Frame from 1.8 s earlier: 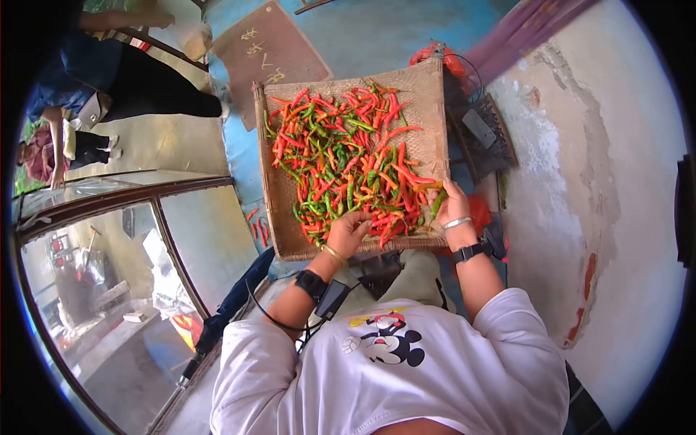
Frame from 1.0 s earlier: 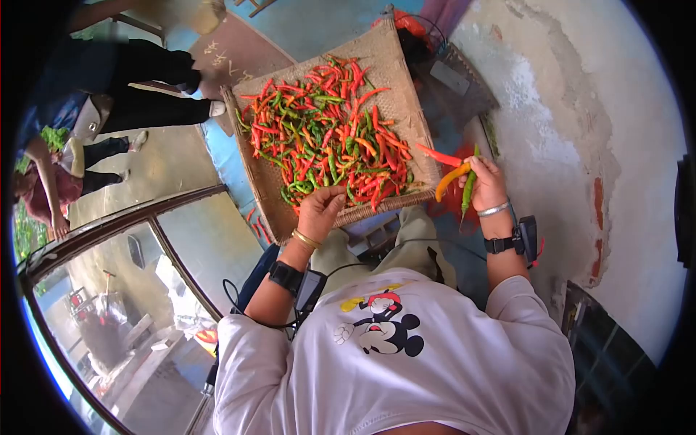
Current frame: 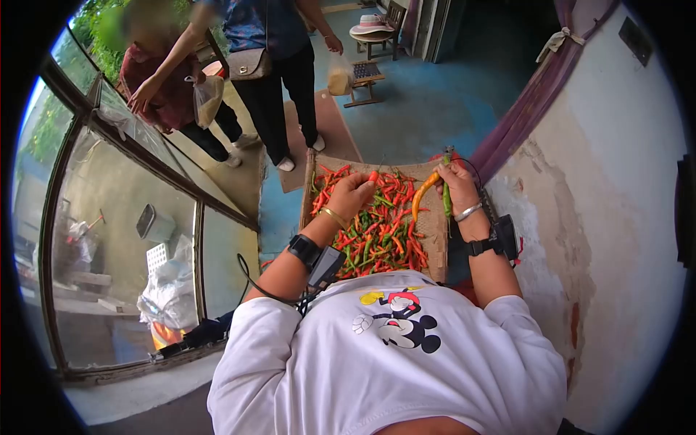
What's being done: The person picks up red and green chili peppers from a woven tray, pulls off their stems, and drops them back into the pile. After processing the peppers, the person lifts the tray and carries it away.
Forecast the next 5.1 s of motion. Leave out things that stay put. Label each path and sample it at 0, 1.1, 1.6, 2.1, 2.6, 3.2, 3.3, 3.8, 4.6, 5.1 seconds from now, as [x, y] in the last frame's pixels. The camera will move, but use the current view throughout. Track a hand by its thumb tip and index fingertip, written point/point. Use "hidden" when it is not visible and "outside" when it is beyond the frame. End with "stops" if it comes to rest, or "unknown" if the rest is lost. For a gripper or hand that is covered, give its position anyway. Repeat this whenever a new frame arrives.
long green chili pepper: [447, 198] [442, 209] [410, 206] [386, 168] [371, 193] [409, 193] stops
left hand: [374, 183]/[377, 183] [364, 204]/[368, 207] [390, 201]/[393, 201] [385, 191]/[392, 195] [376, 199]/[388, 203] [358, 229]/[362, 230] [351, 233]/[355, 233] [330, 245]/[331, 248] [368, 257]/[368, 258] [357, 250]/[360, 251]
right hand: [442, 166]/[436, 172] [443, 184]/[438, 190] [423, 185]/[414, 176] [421, 184]/[414, 186] [394, 216]/[393, 224] [426, 204]/[426, 213] [422, 224]/[423, 232] [401, 270]/[400, 275] [407, 256]/[410, 261] [400, 255]/[403, 258]

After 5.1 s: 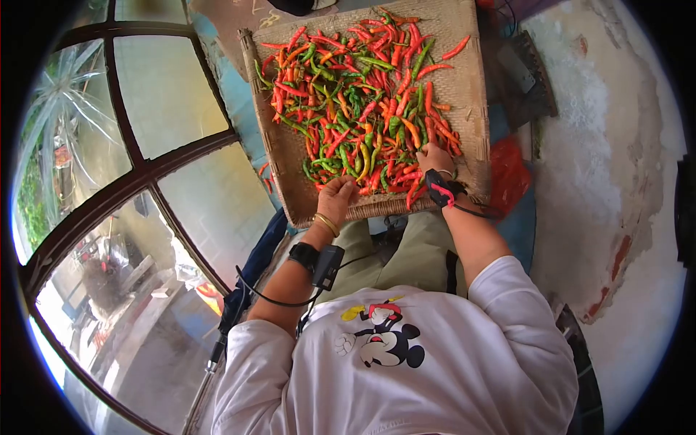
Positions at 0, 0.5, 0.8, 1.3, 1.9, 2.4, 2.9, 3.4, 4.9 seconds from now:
curved orange chili pepper: [412, 130] [411, 129] [384, 180] [393, 163] [416, 130] [413, 42] [413, 42] [413, 42] hidden
dark green chili pepper: hidden hidden hidden hidden [312, 178] [310, 190] [318, 190] [317, 184] [291, 218]
curved green chili pepper: hidden hidden hidden hidden hidden hidden [389, 124] [406, 138] hidden
left hand: [350, 181]/[355, 178] [369, 184]/[373, 181] [387, 186]/[391, 184] [360, 187]/[374, 192] [329, 190]/[335, 181] [322, 191]/[324, 191] [327, 193]/[329, 189] [329, 191]/[328, 191] [303, 232]/[316, 232]
right hand: [419, 155]/[425, 155] [413, 150]/[415, 161] [398, 207]/[404, 217] [401, 201]/[397, 210] [417, 177]/[408, 191] [439, 94]/[439, 91] [390, 125]/[391, 110] [417, 142]/[421, 138] [363, 219]/[360, 213]

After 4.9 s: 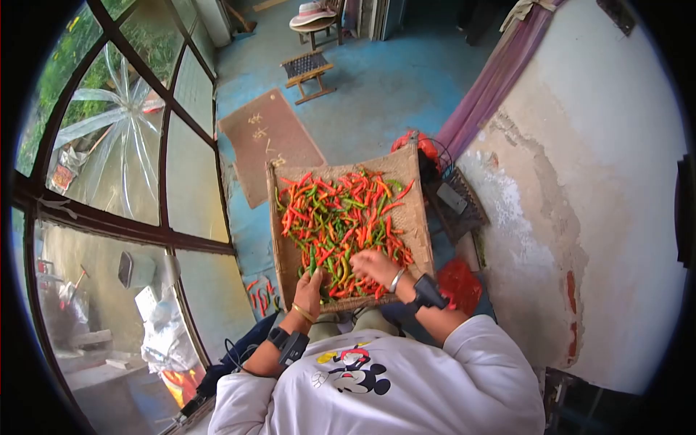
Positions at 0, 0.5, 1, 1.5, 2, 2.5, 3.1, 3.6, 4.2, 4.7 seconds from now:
dark green chili pepper: [312, 261] [307, 256] [273, 277] hidden hidden hidden hidden hidden hidden hidden
red chili pepper: hidden hidden hidden hidden hidden hidden [363, 266] [353, 253] [352, 261] [333, 247]
thick green chili pepper: hidden hidden hidden hidden hidden hidden hidden [371, 247] [365, 247] [359, 234]
left hand: [318, 270]/[325, 272] [313, 261]/[321, 265] [270, 250]/[279, 258] [301, 263]/[304, 265] [301, 278]/[304, 279] [290, 287]/[294, 289] [298, 288]/[301, 291] [338, 268]/[349, 277] [338, 248]/[348, 251] [340, 257]/[342, 260]
right hand: [354, 260]/[351, 263] [324, 279]/[322, 288] [274, 288]/[282, 294] [324, 279]/[320, 287] [384, 239]/[381, 243] [367, 270]/[378, 268] [368, 263]/[368, 269] [375, 266]/[372, 270] [370, 258]/[366, 259] [363, 250]/[361, 255]

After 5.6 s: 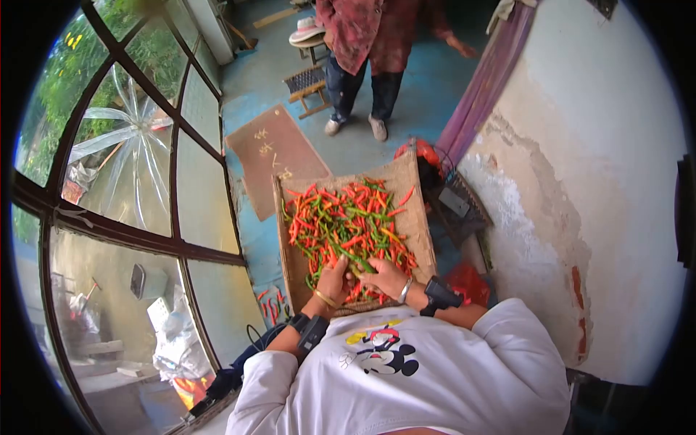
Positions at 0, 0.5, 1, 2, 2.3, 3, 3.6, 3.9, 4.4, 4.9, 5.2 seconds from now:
thick green chili pepper: [360, 262] [407, 260] [422, 280] [450, 233] [431, 228] [450, 264] [463, 276] [404, 204] hidden hidden hidden
left hand: [346, 258]/[350, 263] [391, 258]/[394, 260] [410, 264]/[408, 268] [395, 230]/[398, 228] [398, 226]/[396, 227] [425, 271]/[429, 264] [443, 289]/[452, 283] [447, 293]/[452, 287] [441, 303]/[444, 299] [448, 304]/[449, 301] [447, 305]/[449, 301]
right hand: [361, 275]/[358, 271] [410, 270]/[407, 277] [413, 297]/[412, 298] [449, 255]/[439, 254] [435, 247]/[433, 252] [455, 257]/[457, 250] [466, 262]/[474, 264] [419, 198]/[418, 208] [422, 249]/[421, 248] [399, 258]/[390, 258] [395, 257]/[393, 257]

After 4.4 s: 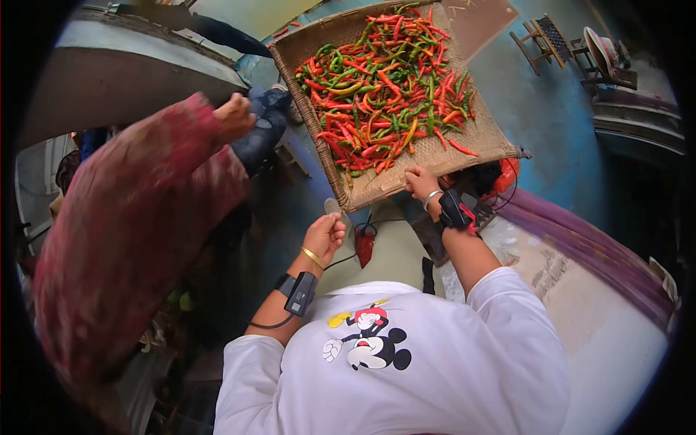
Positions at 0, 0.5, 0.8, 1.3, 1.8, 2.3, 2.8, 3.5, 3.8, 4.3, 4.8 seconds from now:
red chili pepper: hidden hidden hidden [422, 115] [430, 167] [407, 198] [365, 226] hidden hidden hidden hidden
orange-red chili pepper: hidden hidden hidden hidden [449, 233] [426, 246] [404, 258] [437, 222] [419, 270] [371, 230] [348, 237]
small green chili pepper: hidden hidden hidden hidden [444, 187] [457, 187] [414, 244] [437, 204] [418, 257] [418, 269] [399, 259]
left hand: [331, 214]/[338, 217] [333, 226]/[338, 227] [332, 225]/[338, 226] [336, 209]/[343, 211] [428, 168]/[431, 165] [390, 204]/[398, 195] [344, 227]/[354, 217] [352, 217]/[357, 210] [385, 225]/[395, 234] [340, 199]/[348, 203] [331, 223]/[342, 228]
right hand: [404, 173]/[403, 172] [384, 149]/[381, 136] [385, 143]/[383, 140] [409, 126]/[409, 128] [434, 196]/[430, 200] [432, 189]/[427, 181] [407, 216]/[400, 221] [431, 173]/[415, 183] [394, 230]/[392, 254] [400, 248]/[390, 258] [377, 261]/[376, 268]

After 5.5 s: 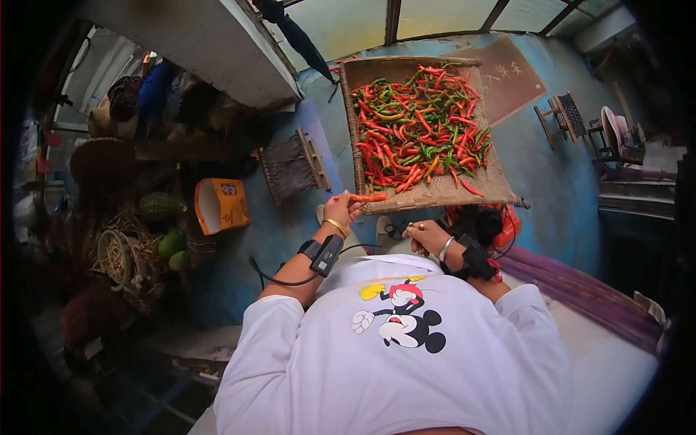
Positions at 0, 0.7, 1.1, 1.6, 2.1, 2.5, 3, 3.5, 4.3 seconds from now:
orange-red chili pepper: [369, 198] [380, 186] [335, 193] [294, 195] [303, 181] [357, 197] hidden hidden hidden
small green chili pepper: [424, 216] [437, 211] [389, 186] [336, 123] [329, 162] [378, 192] [416, 147] [391, 167] [347, 202]
left hand: [346, 189]/[350, 194] [353, 176]/[356, 181] [307, 192]/[311, 196] [270, 200]/[274, 204] [276, 183]/[281, 185] [331, 185]/[332, 181] [341, 196]/[345, 194] [346, 221]/[351, 218] [349, 210]/[350, 216]
right hand: [408, 227]/[404, 238] [429, 190]/[414, 194] [377, 187]/[369, 192] [322, 128]/[321, 133] [312, 163]/[307, 172] [364, 197]/[361, 205] [400, 143]/[391, 147] [339, 195]/[333, 203] [346, 195]/[351, 206]

